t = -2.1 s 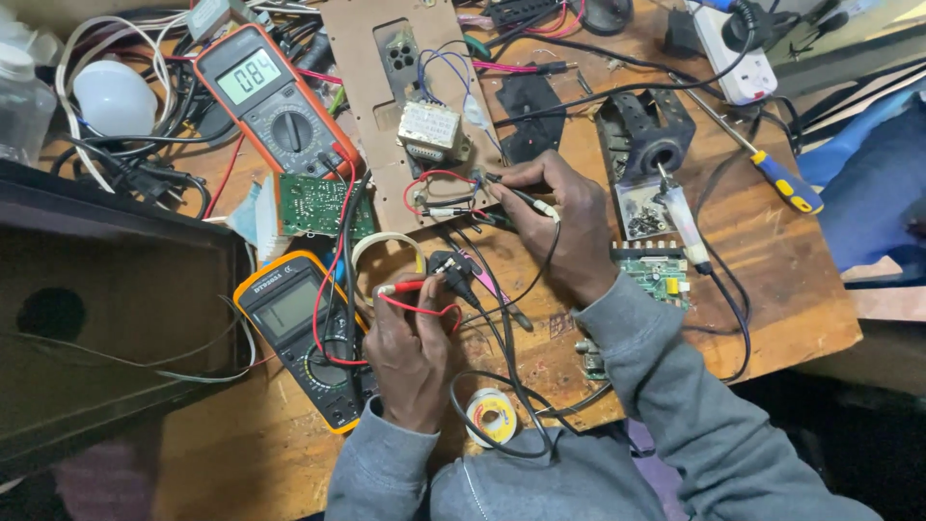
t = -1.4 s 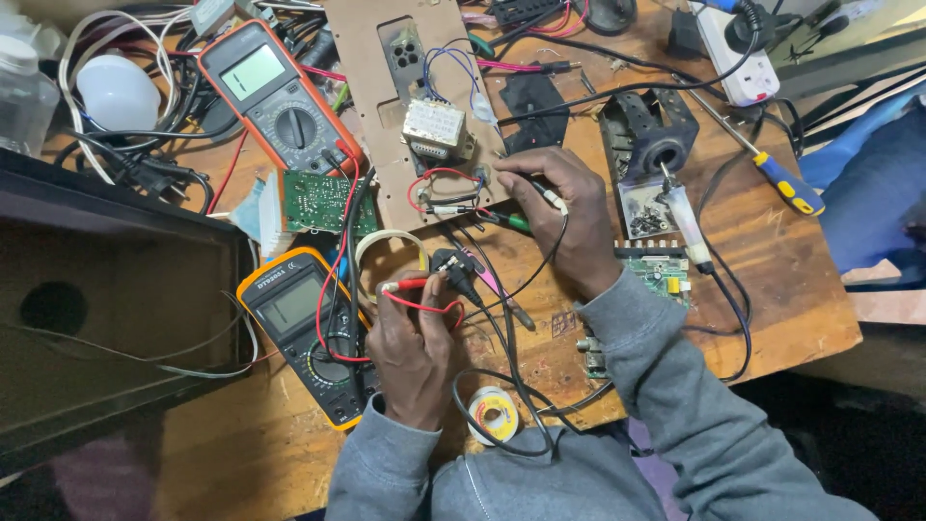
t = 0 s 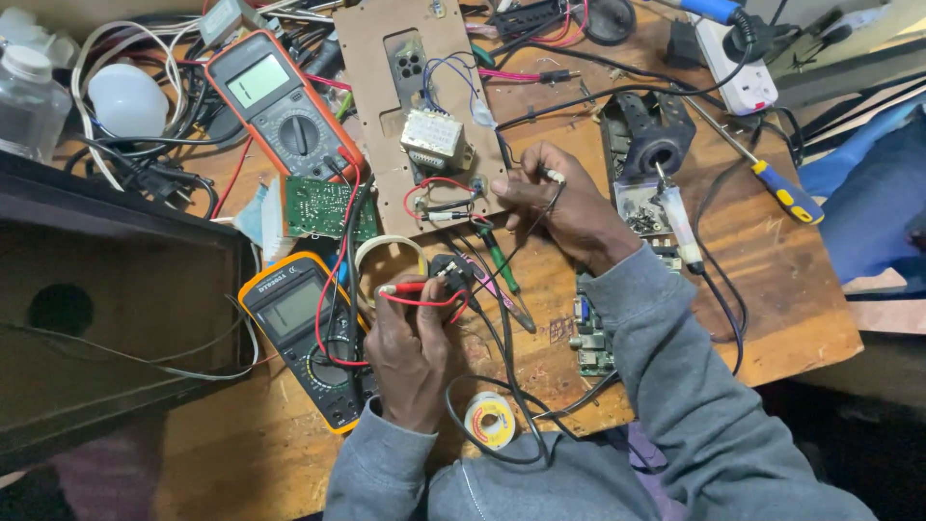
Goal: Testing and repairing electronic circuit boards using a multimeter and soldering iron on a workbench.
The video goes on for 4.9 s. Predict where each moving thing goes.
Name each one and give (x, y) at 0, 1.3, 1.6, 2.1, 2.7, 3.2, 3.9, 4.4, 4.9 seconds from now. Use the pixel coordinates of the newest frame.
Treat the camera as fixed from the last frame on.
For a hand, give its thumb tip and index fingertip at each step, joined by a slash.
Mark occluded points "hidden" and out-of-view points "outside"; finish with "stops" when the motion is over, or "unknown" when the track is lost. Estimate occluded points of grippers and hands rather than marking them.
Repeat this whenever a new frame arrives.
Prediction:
black multimeter probe: (547, 172) (541, 177) (542, 178) (547, 178) (543, 210) (532, 211) stops
right hand: (495, 186)/(525, 170) (488, 198)/(515, 174) (490, 199)/(515, 176) (500, 187)/(515, 168) (505, 196)/(517, 186) (498, 200)/(508, 197) (496, 200)/(508, 199) stops

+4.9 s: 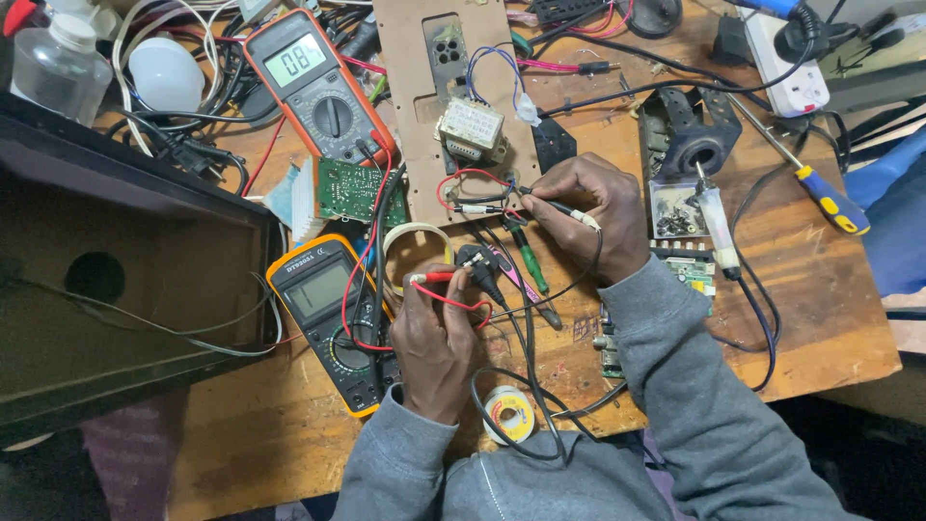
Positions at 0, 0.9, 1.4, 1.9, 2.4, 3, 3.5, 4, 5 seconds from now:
red multimeter probe: (437, 276) (437, 277) (437, 276) (436, 275) (458, 266) (456, 265) (455, 264) (430, 273) (438, 280)
left hand: (458, 279)/(451, 274) (459, 280)/(452, 273) (456, 279)/(451, 271) (455, 278)/(452, 273) (477, 263)/(472, 260) (476, 264)/(472, 263) (475, 264)/(471, 264) (452, 270)/(449, 267) (452, 278)/(453, 271)

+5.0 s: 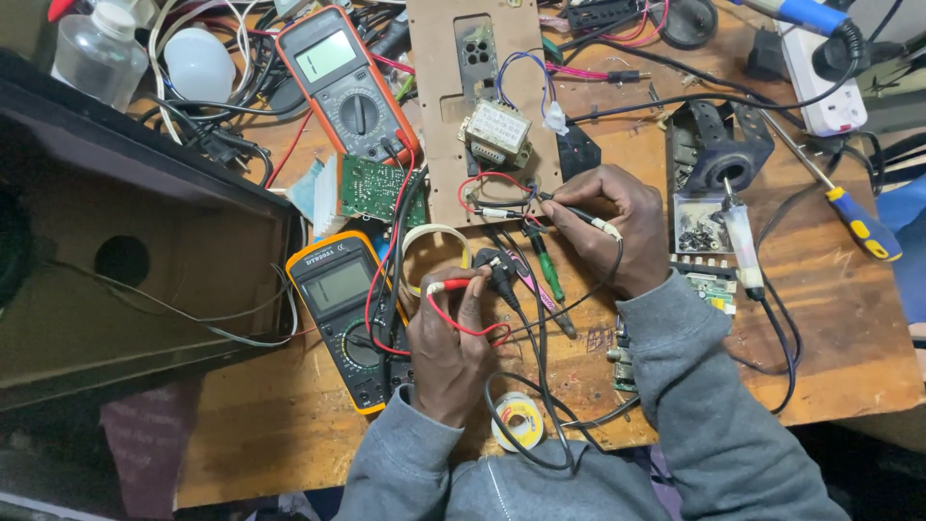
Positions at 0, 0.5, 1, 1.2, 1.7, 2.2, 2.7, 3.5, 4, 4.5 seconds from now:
red multimeter probe: (456, 284) (458, 284) (458, 284) (458, 282) (499, 225) (528, 192) (520, 197) (492, 243) (472, 263) (475, 265)
black multimeter probe: (583, 216) (583, 216) (582, 216) (582, 215) (595, 207) (589, 204) (590, 201) (592, 218) (656, 198) (615, 220)
black power plug with cord: (495, 268) (496, 269) (495, 269) (495, 268) (516, 262) hidden hidden hidden hidden hidden
left hand: (470, 283)/(471, 275) (473, 282)/(474, 275) (474, 280)/(474, 273) (475, 280)/(474, 273) (490, 225)/(514, 211) (526, 193)/(526, 192) (516, 185)/(517, 186) (530, 210)/(539, 189) (498, 235)/(513, 235) (508, 239)/(515, 232)
right hand: (547, 203)/(561, 198) (547, 204)/(561, 199) (547, 204)/(561, 198) (548, 203)/(561, 197) (559, 183)/(556, 172) (557, 186)/(554, 177) (559, 185)/(552, 173) (545, 195)/(543, 195) (613, 163)/(615, 161) (731, 223)/(781, 213)

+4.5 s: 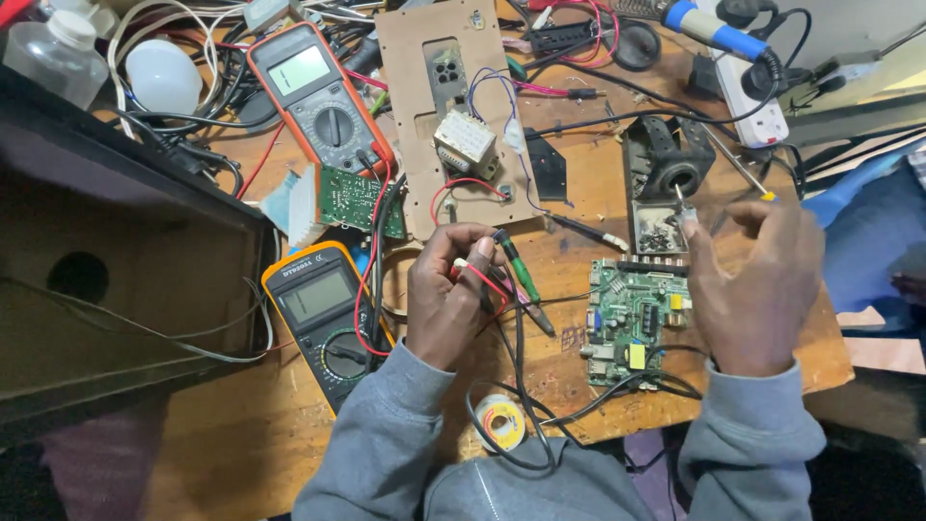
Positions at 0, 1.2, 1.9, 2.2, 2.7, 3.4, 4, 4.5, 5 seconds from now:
red multimeter probe: (457, 269) (436, 267) (434, 268) (433, 267) (433, 265) (434, 262) (442, 268) (450, 267) (460, 258)
soldering iron: (690, 226) (588, 304) (572, 298) (570, 298) (576, 293) (569, 297) (603, 237) (549, 231) (541, 222)
right hand: (686, 223)/(727, 213) (587, 321)/(587, 281) (569, 311)/(570, 275) (566, 309)/(567, 274) (569, 305)/(576, 275) (566, 306)/(570, 278) (562, 252)/(572, 235) (508, 244)/(522, 237) (531, 211)/(530, 215)

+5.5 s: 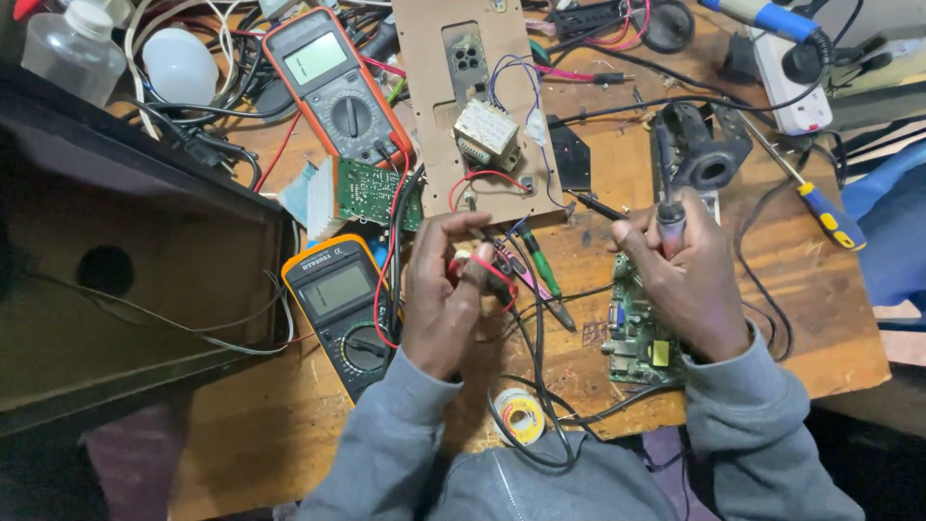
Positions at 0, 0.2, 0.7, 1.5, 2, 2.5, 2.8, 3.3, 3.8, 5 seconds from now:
red multimeter probe: (459, 266) (482, 348) (511, 356) stops
soldering iron: (670, 224) (637, 244) (618, 259) (644, 277) (602, 190) (610, 234) (666, 236) (648, 268) (631, 267) (630, 270)
short piece of solder wire: hidden hidden hidden (547, 289) (530, 270) (519, 246) (490, 263) stops
left hand: (485, 250)/(487, 219) (463, 369)/(489, 332) (492, 333)/(491, 310) (543, 300)/(541, 292) (518, 275)/(509, 290) (508, 253)/(508, 265) (479, 276)/(472, 286) (481, 281)/(475, 290) stops
right hand: (623, 221)/(647, 237) (599, 245)/(618, 257) (576, 265)/(606, 277) (564, 289)/(619, 302) (541, 199)/(573, 209) (543, 235)/(594, 252) (632, 249)/(625, 228) (644, 273)/(639, 250) (627, 271)/(624, 255) (627, 272)/(625, 258)

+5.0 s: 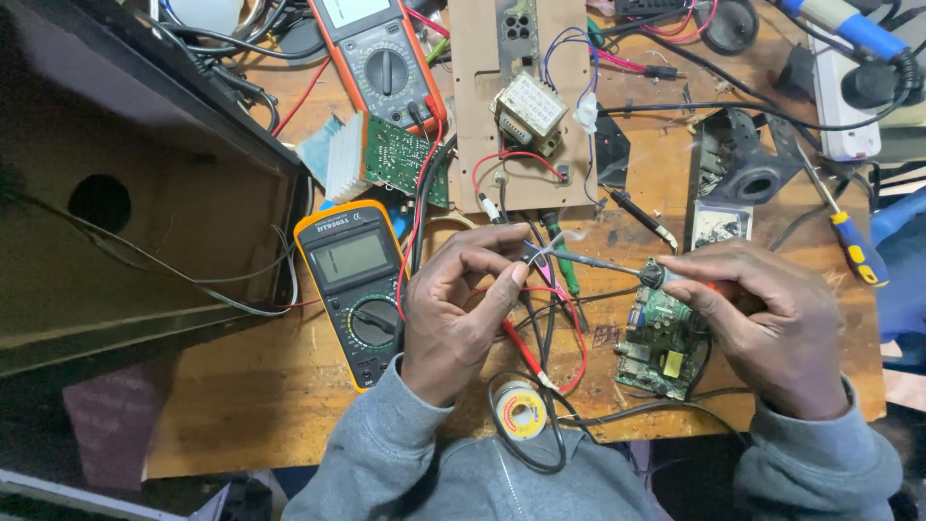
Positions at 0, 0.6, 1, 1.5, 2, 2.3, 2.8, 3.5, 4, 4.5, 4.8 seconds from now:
soldering iron: (671, 279) (675, 276) (718, 228) (681, 248) (692, 228) (692, 196) (690, 172) (687, 165) (687, 154) (685, 151) (681, 148)
short piece of solder wire: (537, 255) (540, 252) (563, 224) (578, 191) hidden hidden hidden hidden hidden hidden hidden
left hand: (523, 271)/(514, 282) (527, 266)/(517, 278) (548, 228)/(579, 210) (569, 195)/(569, 197) (548, 184)/(546, 183) (560, 168)/(546, 181) (557, 161)/(550, 170) stops
right hand: (668, 281)/(667, 266) (676, 278)/(675, 262) (720, 225)/(722, 209) (675, 252)/(685, 226) (689, 229)/(692, 208) (691, 197)/(683, 187) (692, 172)/(682, 164) (692, 161)/(683, 154) (693, 155)/(678, 145) (694, 150)/(679, 142) (691, 147)/(676, 141)

